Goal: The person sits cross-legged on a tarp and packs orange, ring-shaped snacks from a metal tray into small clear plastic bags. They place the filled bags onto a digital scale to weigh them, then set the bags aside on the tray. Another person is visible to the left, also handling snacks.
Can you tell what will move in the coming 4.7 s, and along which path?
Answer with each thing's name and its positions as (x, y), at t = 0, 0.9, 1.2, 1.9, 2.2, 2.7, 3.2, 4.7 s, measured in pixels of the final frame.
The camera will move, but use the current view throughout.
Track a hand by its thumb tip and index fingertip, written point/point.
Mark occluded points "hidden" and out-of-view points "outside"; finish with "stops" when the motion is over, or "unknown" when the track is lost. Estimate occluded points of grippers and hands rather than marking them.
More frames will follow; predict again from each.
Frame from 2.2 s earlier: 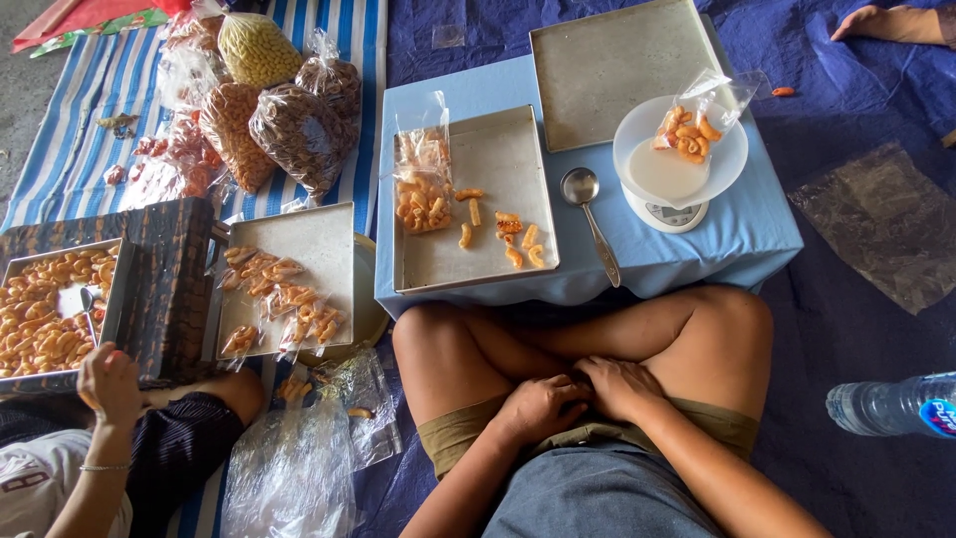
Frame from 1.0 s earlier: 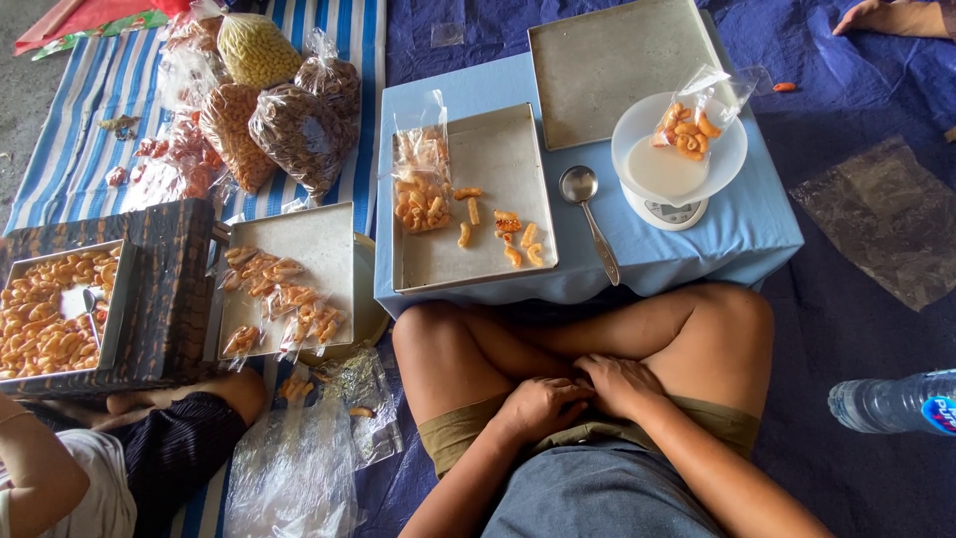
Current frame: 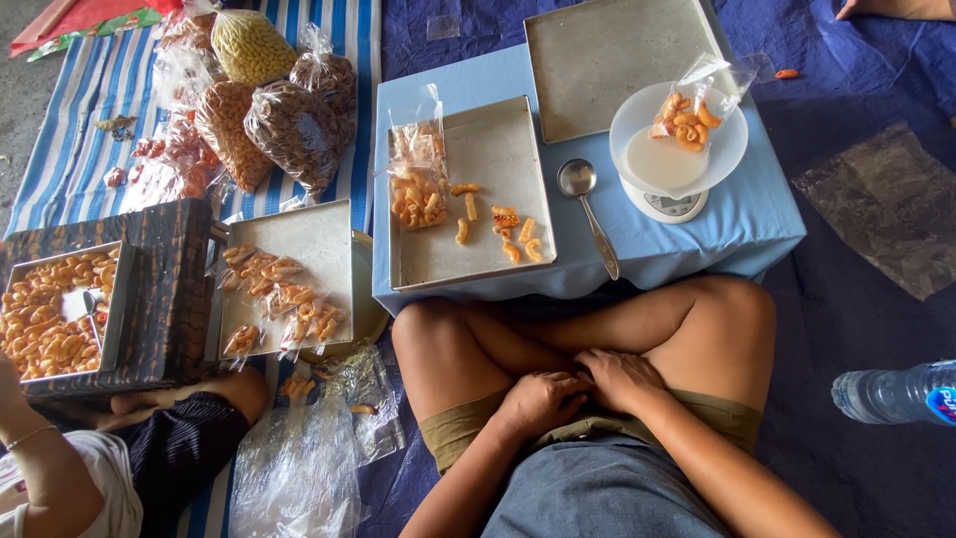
small clear bag of orange snacks: (689, 118) (689, 118) (689, 118) (689, 118) (689, 118) (689, 118) (685, 118) (492, 291)
left hand: (585, 401)/(588, 389) (577, 398)/(577, 385) (584, 398)/(589, 392) (429, 352)/(414, 332) (413, 330)/(394, 313) (401, 320)/(396, 310) (401, 320)/(393, 310) (491, 285)/(485, 279)
right hand: (593, 378)/(578, 361) (669, 319)/(658, 312) (661, 316)/(654, 314) (736, 297)/(767, 284) (816, 261)/(828, 247) (809, 121)/(809, 107) (740, 85)/(742, 85) (498, 292)/(498, 272)

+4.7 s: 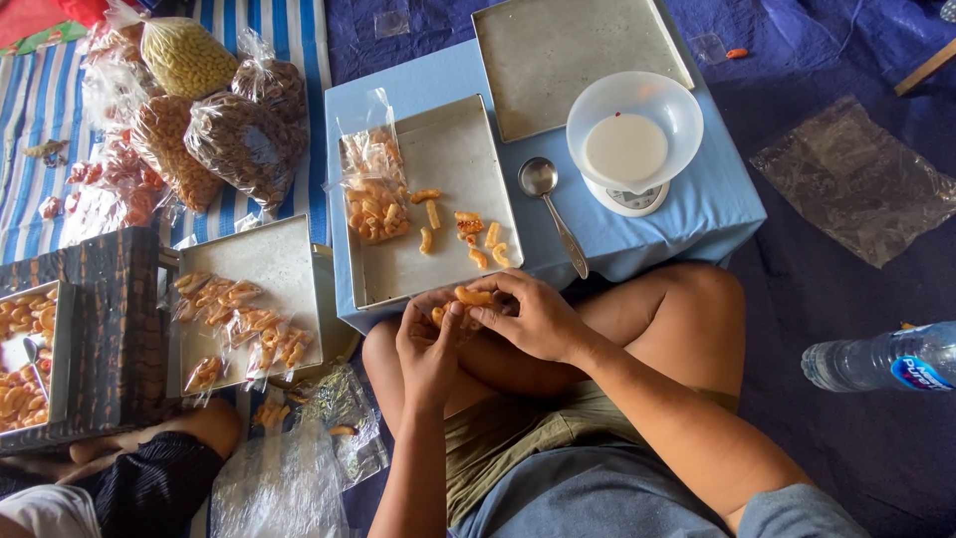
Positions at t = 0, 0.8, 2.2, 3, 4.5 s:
small clear bag of orange snacks: (463, 305) (464, 296) (487, 287) (497, 294) (635, 109)
left hand: (460, 302)/(454, 295) (447, 282)/(437, 273) (476, 271)/(464, 261) (476, 269)/(467, 260) (390, 322)/(382, 309)
right hand: (467, 309)/(466, 286) (460, 273)/(466, 281) (486, 264)/(500, 280) (494, 253)/(506, 277) (675, 71)/(685, 38)

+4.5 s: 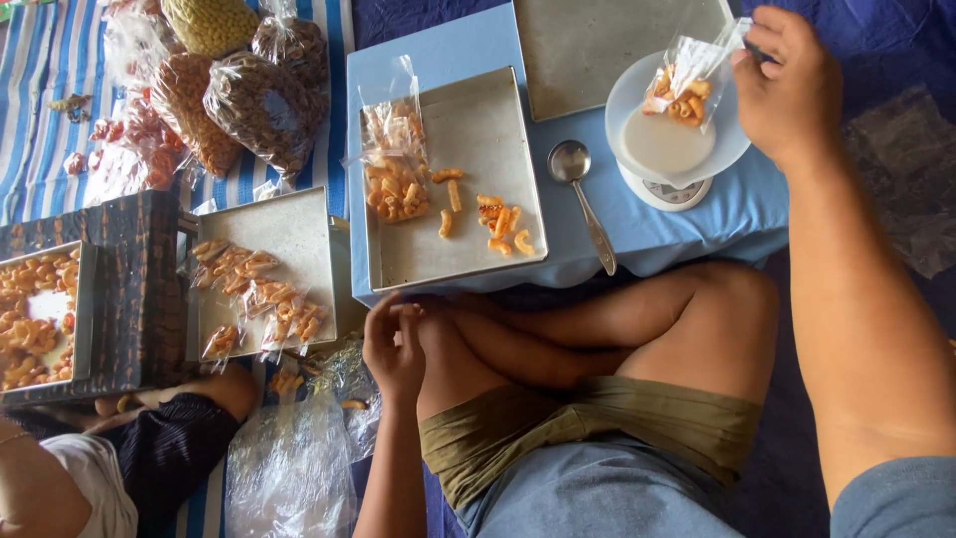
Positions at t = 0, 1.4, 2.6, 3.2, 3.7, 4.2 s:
left hand: (406, 309)/(399, 295) (522, 363)/(493, 310) (513, 327)/(497, 315) stops
right hand: (739, 53)/(755, 14) (811, 266)/(838, 244) (808, 268)/(820, 250) (810, 264)/(819, 251) (886, 189)/(903, 175) (711, 58)/(725, 46)

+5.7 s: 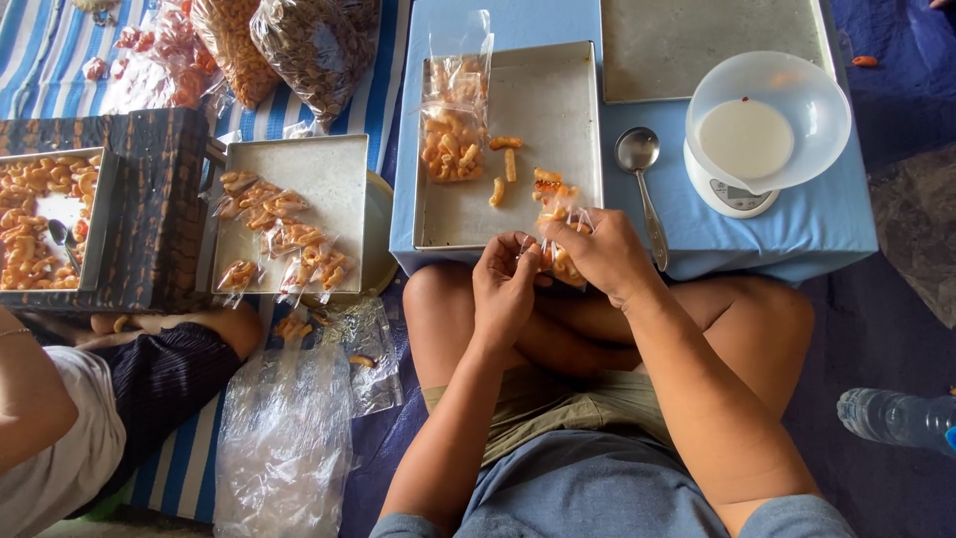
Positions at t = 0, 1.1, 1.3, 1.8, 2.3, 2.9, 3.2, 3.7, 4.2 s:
small clear bag of orange snacks: (559, 251) (558, 244) (563, 251) (562, 246) (757, 127) (749, 110) stops
left hand: (535, 246)/(533, 244) (526, 249)/(526, 250) (538, 251)/(538, 253) (533, 252)/(533, 252) (542, 291)/(544, 285) (565, 335)/(567, 322) (571, 347)/(572, 337) (575, 346)/(579, 341) (576, 351)/(578, 345)
right hand: (543, 221)/(556, 235) (565, 206)/(581, 172) (561, 220)/(559, 214) (580, 217)/(585, 179) (825, 83)/(825, 60) outside (882, 314)/(938, 300) (829, 310)/(851, 291) (829, 311)/(843, 289)

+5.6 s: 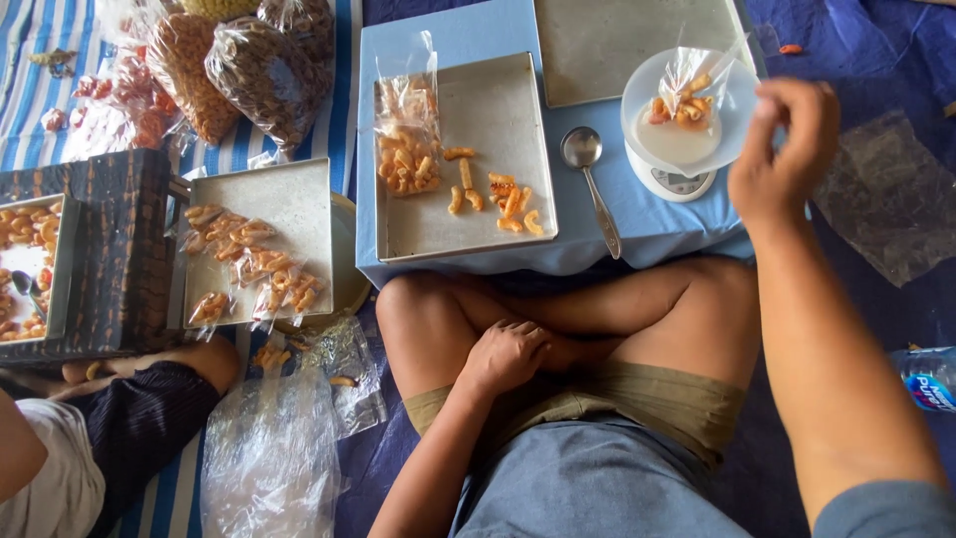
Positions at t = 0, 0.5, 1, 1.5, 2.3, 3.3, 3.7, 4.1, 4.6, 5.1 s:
small clear bag of orange snacks: (684, 99) (689, 113) (658, 58) (421, 182) (414, 174) stops
left hand: (547, 347)/(543, 344) (547, 350)/(541, 347) (545, 351)/(543, 347) (545, 354)/(538, 349) (541, 357)/(532, 357) (551, 357)/(541, 354) (554, 356)/(543, 352) (553, 356)/(545, 351) (554, 354)/(546, 350) (339, 341)/(338, 339)
right hand: (774, 100)/(761, 91) (703, 78)/(715, 69) (676, 41)/(676, 42) (418, 177)/(423, 175) (401, 194)/(427, 117) (624, 289)/(627, 280) (604, 303)/(605, 300) (602, 304)/(603, 307) stops

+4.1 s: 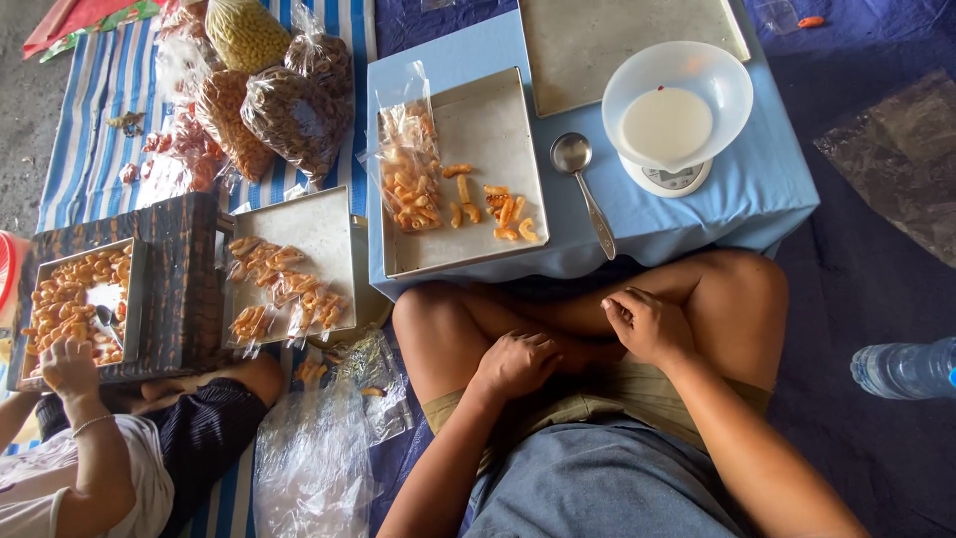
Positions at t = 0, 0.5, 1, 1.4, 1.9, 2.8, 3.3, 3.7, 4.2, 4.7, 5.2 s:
left hand: (560, 360)/(552, 355) (559, 358)/(552, 354) (355, 354)/(355, 352) (280, 352)/(248, 352) (276, 346)/(253, 341) (255, 346)/(239, 353) (261, 340)/(240, 335) (276, 338)/(251, 319) (275, 332)/(254, 323) (266, 333)/(264, 329) (257, 322)/(255, 323)

